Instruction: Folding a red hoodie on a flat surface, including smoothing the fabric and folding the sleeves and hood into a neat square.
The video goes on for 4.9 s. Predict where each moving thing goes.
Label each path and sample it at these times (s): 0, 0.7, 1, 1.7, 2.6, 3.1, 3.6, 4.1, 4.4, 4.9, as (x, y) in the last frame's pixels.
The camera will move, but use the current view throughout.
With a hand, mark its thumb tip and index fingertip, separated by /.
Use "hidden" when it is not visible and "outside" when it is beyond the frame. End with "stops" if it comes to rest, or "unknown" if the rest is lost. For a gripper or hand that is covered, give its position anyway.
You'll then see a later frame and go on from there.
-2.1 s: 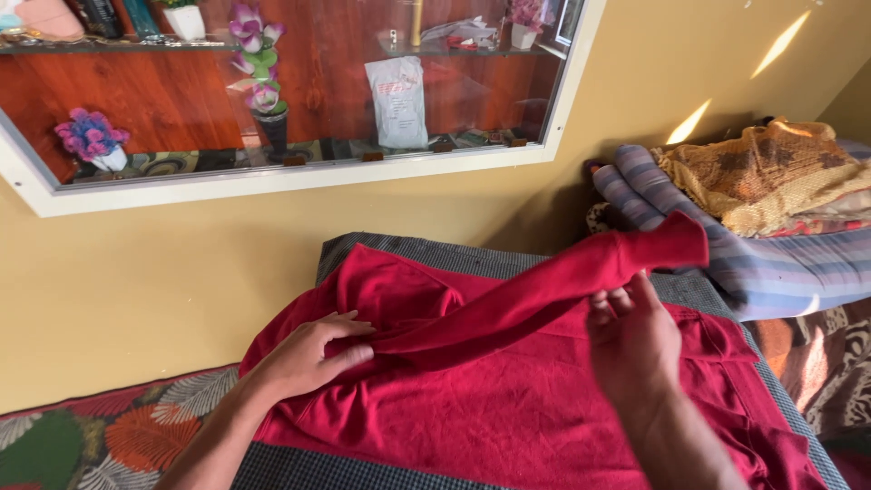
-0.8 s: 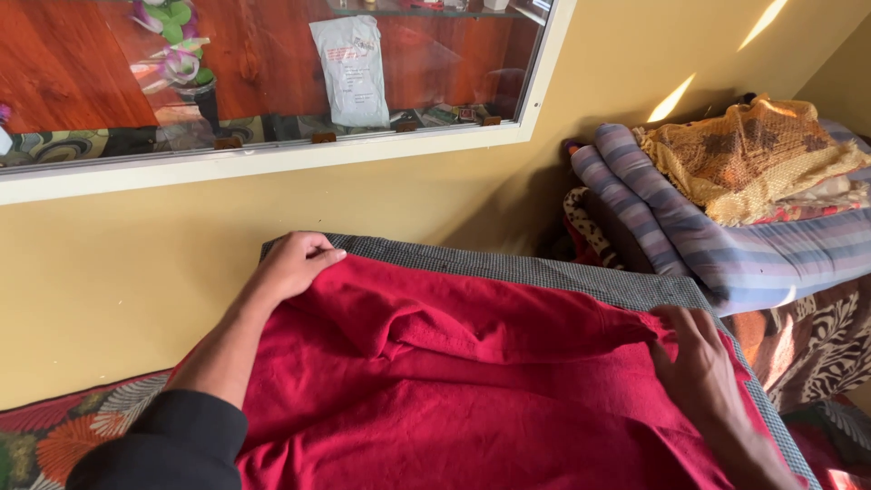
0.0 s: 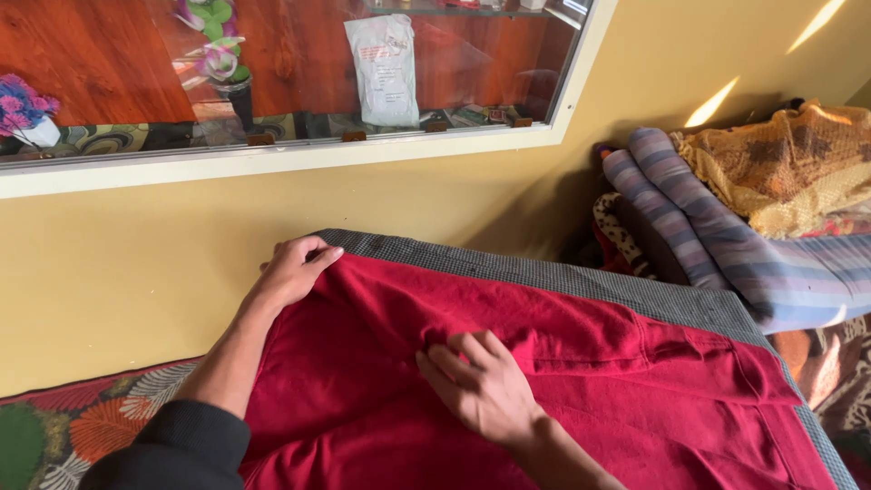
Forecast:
red hoodie: (504, 402) (498, 398) (496, 399) (482, 410) (510, 411) (511, 403) (507, 398) (504, 391) (498, 393) (497, 406)
left hand: (340, 247)/(332, 264) (318, 260)/(321, 263) (324, 252)/(330, 253) (309, 268)/(317, 264) (340, 246)/(345, 248) (340, 247)/(347, 246) (334, 252)/(338, 251) (327, 243)/(331, 239) (325, 266)/(331, 254) (479, 315)/(476, 285)
right hand: (435, 360)/(420, 352) (412, 377)/(407, 373) (482, 360)/(480, 336) (666, 329)/(676, 334) (725, 366)/(735, 346) (660, 364)/(688, 340) (437, 371)/(436, 374) (480, 336)/(470, 322) (545, 301)/(554, 296) (526, 326)/(546, 290)

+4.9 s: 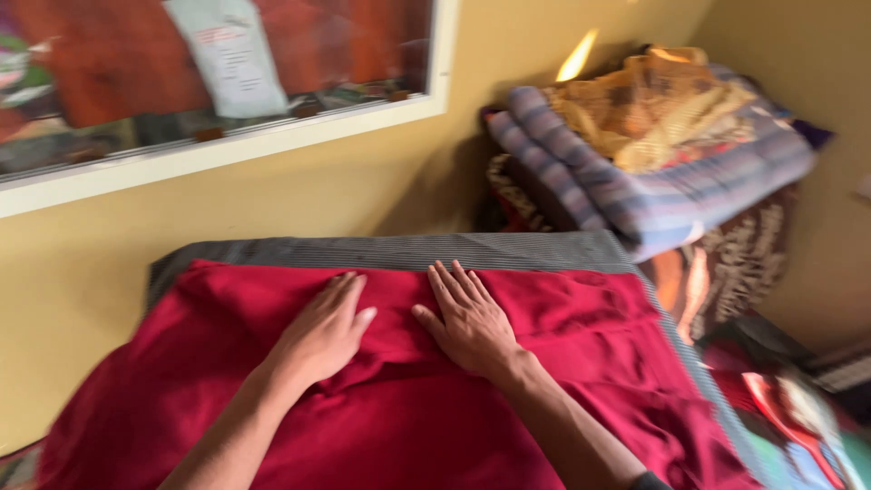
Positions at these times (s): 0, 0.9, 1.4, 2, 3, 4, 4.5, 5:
red hoodie: (401, 395) (400, 393) (417, 395) (412, 361) (402, 387) (417, 394) stops
left hand: (368, 309)/(364, 279) (332, 343)/(332, 320) (246, 310)/(242, 320) (196, 255)/(191, 255) (393, 320)/(366, 278) (321, 297)/(318, 287) (251, 313)/(230, 301) (262, 310)/(248, 291)
right hand: (419, 310)/(436, 269) (599, 278)/(604, 276) (353, 381)/(338, 367) (343, 384)/(337, 382) (457, 313)/(486, 271) (601, 283)/(621, 287) (619, 283)/(627, 285) (655, 272)/(668, 283)

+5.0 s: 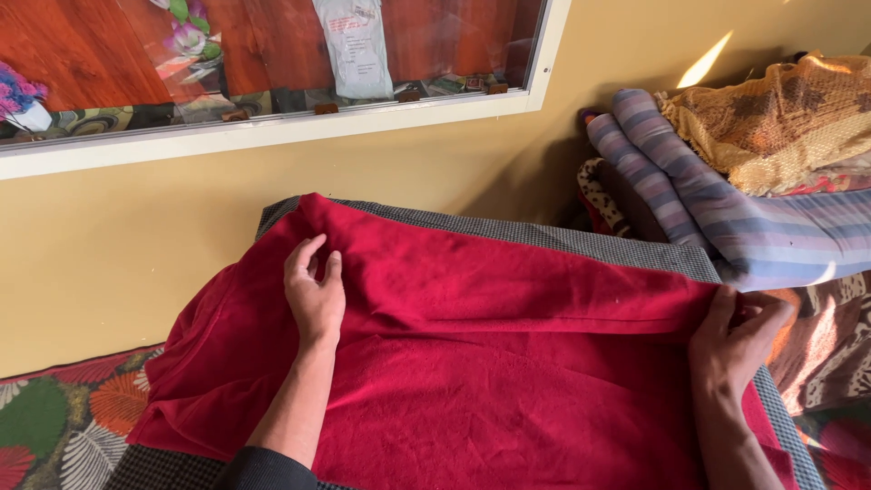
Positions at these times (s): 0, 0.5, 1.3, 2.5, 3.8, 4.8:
red hoodie: (456, 358) (459, 359) (445, 359) (455, 338) (468, 365) (457, 352)
left hand: (332, 254)/(324, 236) (345, 277)/(338, 234) (385, 326)/(389, 321) (390, 243)/(362, 223) (302, 233)/(304, 232) (316, 228)/(315, 241)
right hand: (731, 289)/(745, 303) (713, 297)/(733, 302) (705, 303)/(742, 305) (594, 314)/(598, 273) (695, 340)/(693, 320) (367, 316)/(367, 324)

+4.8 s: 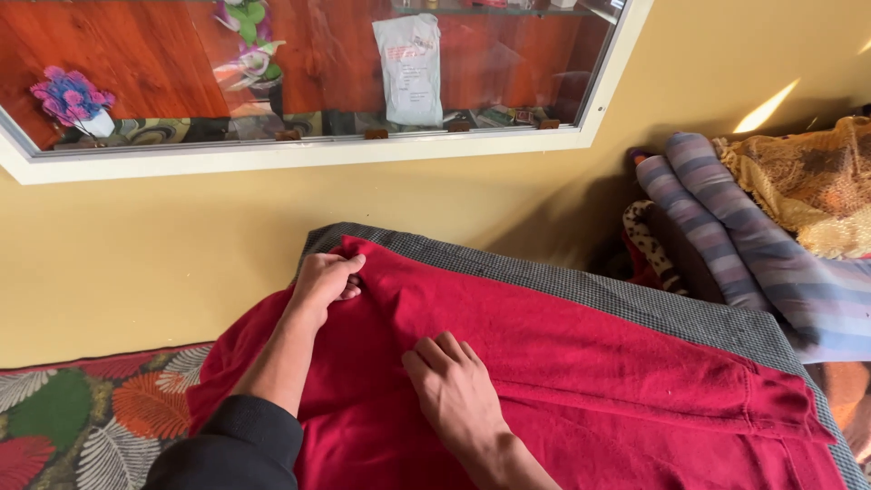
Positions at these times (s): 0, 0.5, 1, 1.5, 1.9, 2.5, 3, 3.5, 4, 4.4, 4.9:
red hoodie: (497, 402) (473, 393) (473, 393) (473, 393) (476, 409) (480, 423) (475, 443) (416, 401) (411, 414) stops
left hand: (365, 260)/(363, 273) (420, 259)/(403, 235) (451, 295)/(416, 258) (438, 351)/(415, 305) outside outside outside outside outside/(455, 418) outside/(569, 436) outside/(567, 443)
right hand: (418, 365)/(418, 375) (447, 319)/(464, 280) (642, 369)/(669, 334) (845, 467)/(857, 442) (827, 436)/(823, 433) (806, 422)/(804, 430) (726, 340)/(763, 316) (465, 336)/(496, 310) (570, 448)/(583, 381) (566, 420)/(568, 359) (567, 409)/(579, 354)

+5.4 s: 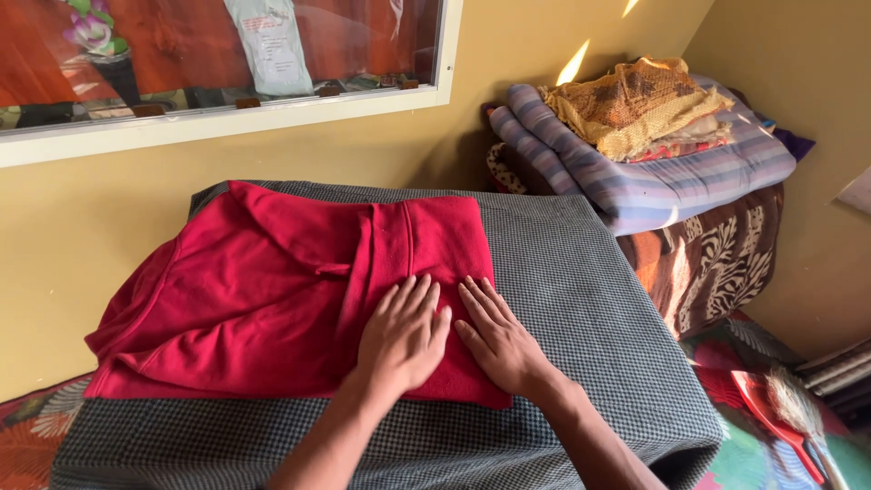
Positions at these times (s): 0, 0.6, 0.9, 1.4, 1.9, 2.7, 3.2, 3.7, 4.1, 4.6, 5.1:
left hand: (450, 313)/(437, 282) (446, 295)/(429, 266) (444, 295)/(430, 266) (446, 296)/(430, 265) (445, 296)/(428, 263) (436, 295)/(424, 260) (443, 246)/(417, 206) (422, 271)/(404, 230) (410, 311)/(384, 270) (397, 306)/(379, 271) (398, 307)/(379, 272)
right hand: (459, 326)/(460, 284) (447, 313)/(460, 265) (440, 278)/(459, 236) (426, 250)/(459, 207) (428, 239)/(463, 204) (438, 299)/(460, 261) (439, 304)/(458, 256) (455, 285)/(456, 262) (457, 329)/(449, 285) (396, 276)/(382, 248) (386, 263)/(381, 230)

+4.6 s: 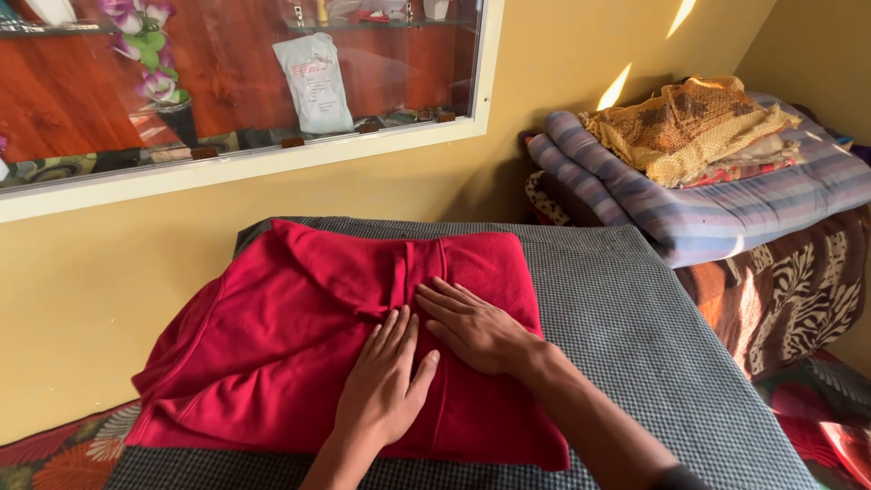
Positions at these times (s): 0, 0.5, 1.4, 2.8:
left hand: (434, 356)/(414, 316) (434, 358)/(414, 318) (437, 357)/(418, 317) (486, 279)/(468, 249)
right hand: (433, 325)/(417, 293) (422, 308)/(417, 272) (483, 280)/(518, 250) (500, 347)/(512, 307)

